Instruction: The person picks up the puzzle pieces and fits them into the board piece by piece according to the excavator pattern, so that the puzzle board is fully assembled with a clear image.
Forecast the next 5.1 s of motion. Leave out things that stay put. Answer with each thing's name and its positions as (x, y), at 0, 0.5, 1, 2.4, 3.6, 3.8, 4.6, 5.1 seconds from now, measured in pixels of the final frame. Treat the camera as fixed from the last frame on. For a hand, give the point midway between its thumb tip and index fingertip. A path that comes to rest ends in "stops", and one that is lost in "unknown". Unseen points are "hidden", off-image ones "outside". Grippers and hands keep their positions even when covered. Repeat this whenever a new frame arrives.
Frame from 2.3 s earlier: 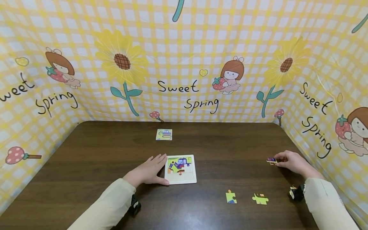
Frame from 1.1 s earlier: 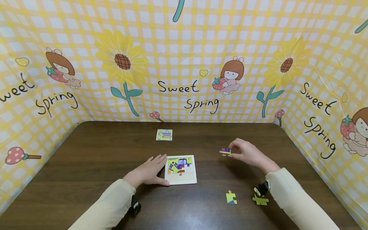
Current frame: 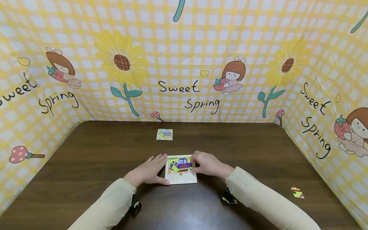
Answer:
green puzzle piece with blue corner: hidden hidden hidden (230, 198) (229, 195) (229, 195) (200, 178) (176, 175)
right hand: (185, 167) (185, 169) (184, 171) (223, 195) (226, 197) (225, 196) (196, 179) (175, 176)

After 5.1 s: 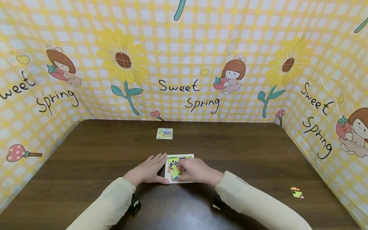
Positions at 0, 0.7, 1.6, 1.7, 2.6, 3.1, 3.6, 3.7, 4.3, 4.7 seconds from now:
right hand: (174, 175) (169, 175) stops

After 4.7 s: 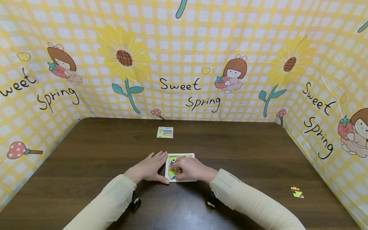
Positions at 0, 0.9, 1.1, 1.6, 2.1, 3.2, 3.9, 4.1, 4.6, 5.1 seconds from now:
lime green puzzle piece with side tabs: hidden hidden hidden hidden hidden (261, 196) (262, 196) (261, 197) (260, 196) (236, 177)
right hand: (169, 173) (167, 175) (166, 176) (167, 175) (167, 172) (221, 170) (257, 197) (258, 198) (255, 196) (232, 178)

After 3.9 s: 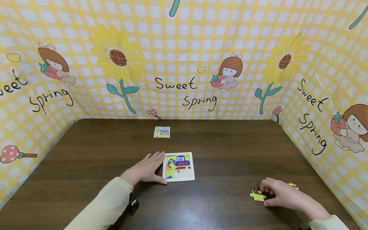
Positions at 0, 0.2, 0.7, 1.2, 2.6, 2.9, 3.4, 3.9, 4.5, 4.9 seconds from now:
lime green puzzle piece with side tabs: (258, 196) (258, 197) (256, 196) (233, 177) (177, 174) stops
right hand: (254, 197) (254, 198) (251, 196) (228, 178) (173, 177) (173, 177) (193, 165) (238, 164) (278, 183) (286, 188)

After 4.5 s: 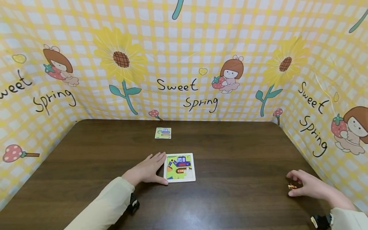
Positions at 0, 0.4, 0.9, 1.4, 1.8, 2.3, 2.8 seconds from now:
green puzzle piece with orange stripe: (293, 188) (293, 189) (287, 182) (248, 164) (216, 163) (192, 171) hidden
right hand: (279, 184) (286, 189) (279, 184) (240, 164) (209, 163) (186, 171) unknown

